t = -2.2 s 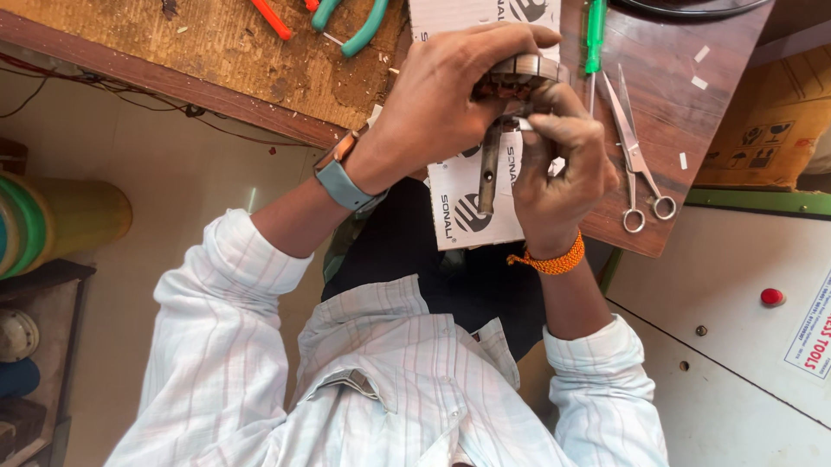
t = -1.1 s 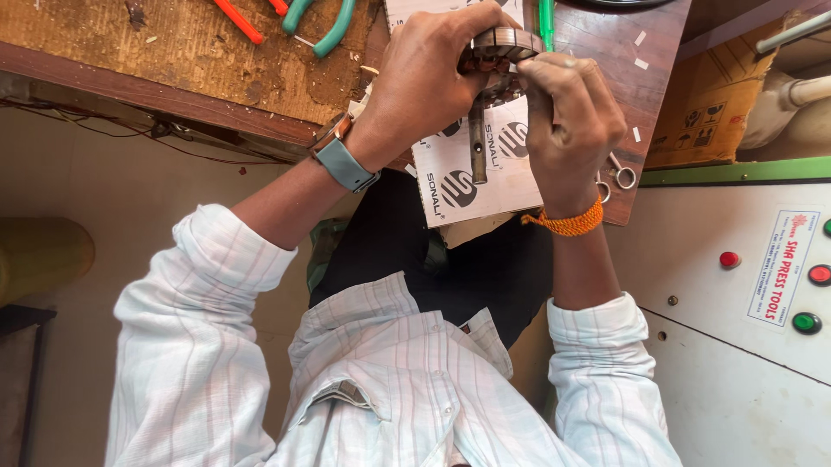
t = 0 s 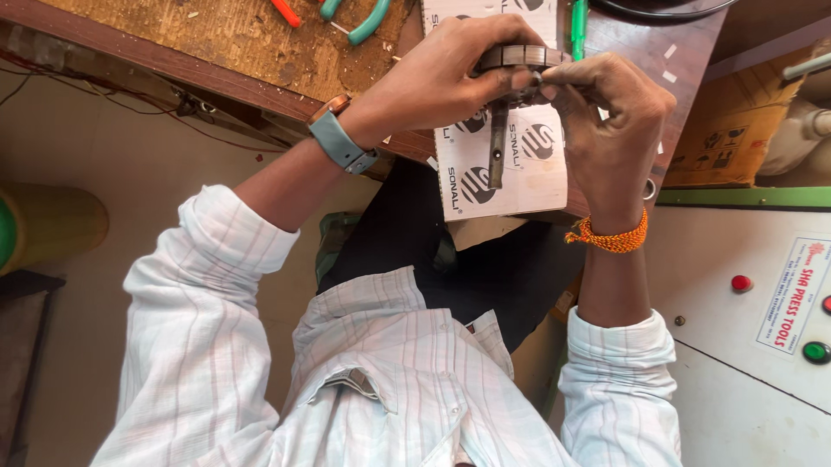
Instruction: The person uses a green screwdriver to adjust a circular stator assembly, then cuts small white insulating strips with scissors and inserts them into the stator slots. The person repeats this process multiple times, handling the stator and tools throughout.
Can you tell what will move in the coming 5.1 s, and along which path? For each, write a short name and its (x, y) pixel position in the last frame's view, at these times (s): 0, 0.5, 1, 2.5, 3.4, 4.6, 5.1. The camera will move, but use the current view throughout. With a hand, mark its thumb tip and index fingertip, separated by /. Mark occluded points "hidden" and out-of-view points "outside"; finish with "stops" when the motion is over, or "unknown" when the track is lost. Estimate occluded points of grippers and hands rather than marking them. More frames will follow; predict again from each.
round stator with copper windings and shaft: (519, 62) (532, 68) (549, 59) (565, 48) hidden hidden hidden
left hand: (519, 77)/(536, 49) (526, 87)/(531, 69) (534, 84)/(527, 68) (526, 77)/(524, 70) unknown

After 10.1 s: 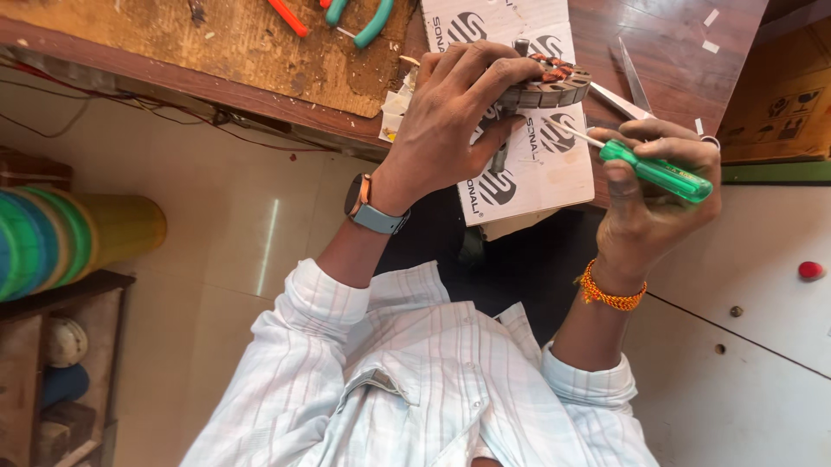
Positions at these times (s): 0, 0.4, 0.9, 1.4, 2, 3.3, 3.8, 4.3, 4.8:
round stator with copper windings and shaft: (543, 84) (540, 85) (531, 94) (522, 92) (535, 86) (544, 85) (541, 79) (540, 82) (556, 81)
green-handled screwdriver: (630, 160) (620, 144) (590, 167) (580, 162) (700, 155) (639, 134) (634, 105) (634, 115) (676, 116)
left hand: (513, 124)/(532, 67) (513, 124)/(536, 64) (530, 112)/(544, 71) (528, 113)/(536, 73) (525, 126)/(535, 68) (524, 123)/(564, 43) (525, 122)/(559, 64) (524, 124)/(559, 68) (523, 131)/(563, 68)
right hand: (612, 162)/(649, 145) (592, 142)/(628, 130) (564, 152)/(584, 142) (555, 147)/(575, 138) (675, 154)/(705, 132) (620, 128)/(652, 119) (619, 100)/(650, 77) (618, 114)/(645, 92) (673, 125)/(693, 109)

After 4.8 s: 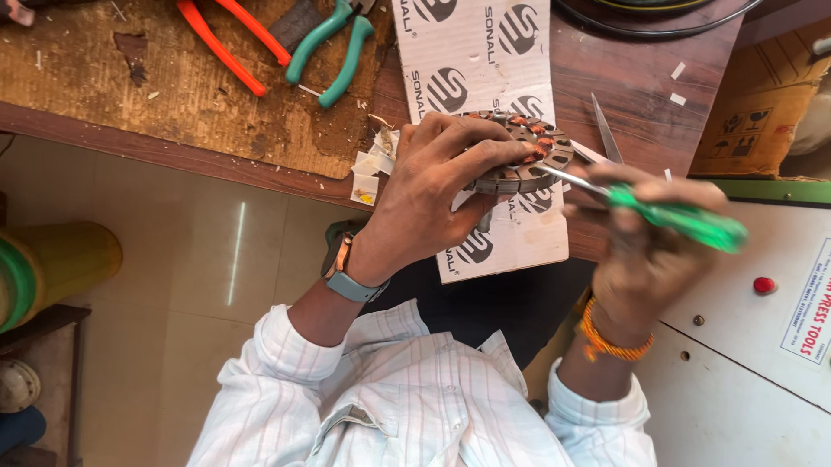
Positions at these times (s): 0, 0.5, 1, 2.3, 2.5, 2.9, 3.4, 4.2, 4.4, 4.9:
round stator with copper windings and shaft: (522, 153) (532, 161) (538, 167) (511, 156) (513, 153) (506, 159) (493, 147) stops
green-handled screwdriver: (639, 204) outside outside (567, 237) (560, 233) (551, 232) (600, 218) (557, 234) (534, 248) (617, 112)
left hand: (493, 197)/(529, 146) (511, 190)/(534, 147) (517, 192)/(544, 151) (496, 171)/(516, 131) (497, 170)/(519, 133) (502, 167)/(512, 138) (479, 166)/(495, 133) (488, 164)/(511, 139) (491, 167)/(510, 136) (483, 165)/(508, 115)
right hand: (637, 212)/(654, 190) outside outside (534, 227)/(568, 201) (528, 224)/(556, 192) (517, 212)/(539, 186) (578, 219)/(595, 183) (531, 222)/(545, 193) (508, 228)/(532, 198) (590, 124)/(606, 106)

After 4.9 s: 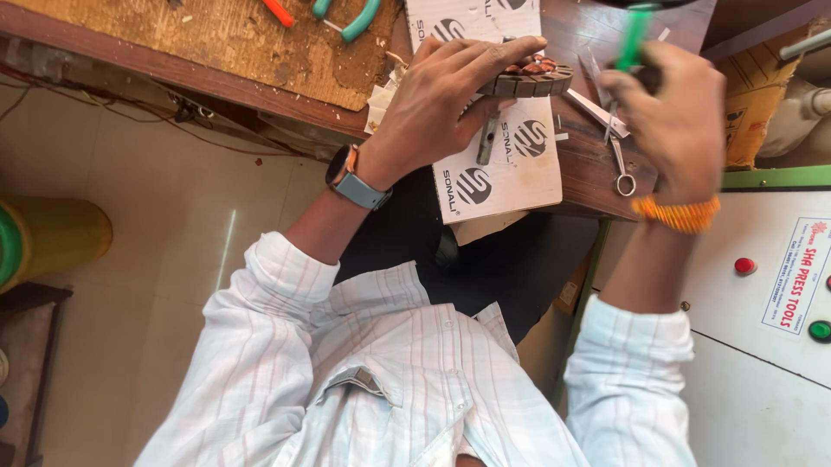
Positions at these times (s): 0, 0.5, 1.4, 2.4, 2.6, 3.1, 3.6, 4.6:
green-handled screwdriver: (628, 54) (580, 35) stops
steel scissors: (610, 123) (610, 123) (605, 118) (619, 132) (616, 137) (640, 194) (664, 241) (603, 246)
white insulating paper piece: hidden hidden hidden hidden (381, 65) (364, 74) (510, 196) (511, 229)
left hand: (507, 103)/(538, 34) (497, 108)/(524, 33) (374, 83)/(359, 59) (400, 83)/(390, 70) (388, 67)/(376, 45) (374, 78)/(361, 74) (506, 205)/(506, 194) (517, 239)/(516, 226)
right hand: (603, 70)/(617, 56) (529, 109)/(534, 38) (612, 154)/(637, 132) (638, 194)/(647, 184) (631, 191)/(645, 182) (624, 244)/(666, 196) (590, 245)/(607, 211) (511, 239)/(531, 229)

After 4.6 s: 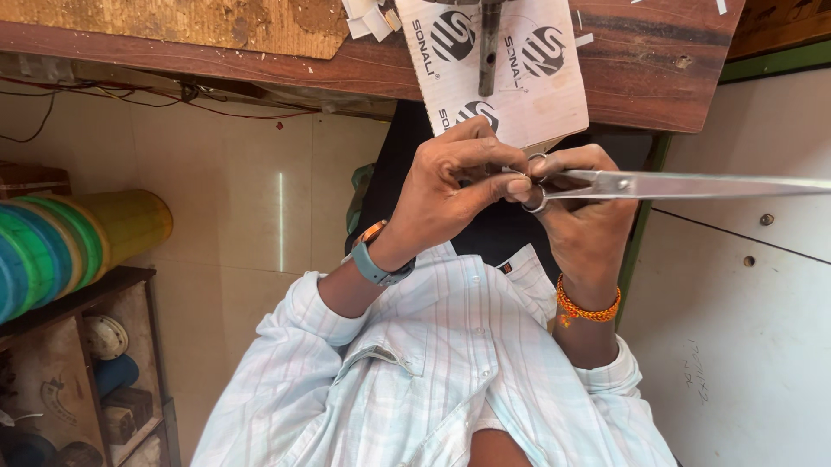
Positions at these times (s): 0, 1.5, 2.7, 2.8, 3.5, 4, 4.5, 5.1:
steel scissors: (621, 184) (487, 203) (563, 181) (619, 166) (621, 209) (616, 178) (593, 178) (646, 169)
white insulating paper piece: (514, 173) (467, 124) (442, 120) (451, 130) (512, 194) hidden hidden (515, 180)
left hand: (520, 185)/(520, 169) (465, 135)/(462, 143) (439, 120)/(447, 121) (446, 142)/(462, 122) (506, 202)/(500, 187) (496, 243)/(514, 230) (501, 210)/(506, 198) (511, 210)/(526, 163)
right hand: (516, 185)/(541, 169) (483, 293)/(459, 236) (502, 256)/(496, 202) (534, 239)/(526, 169) (518, 202)/(540, 192) (515, 209)/(521, 182) (499, 200)/(515, 174) (525, 186)/(543, 160)

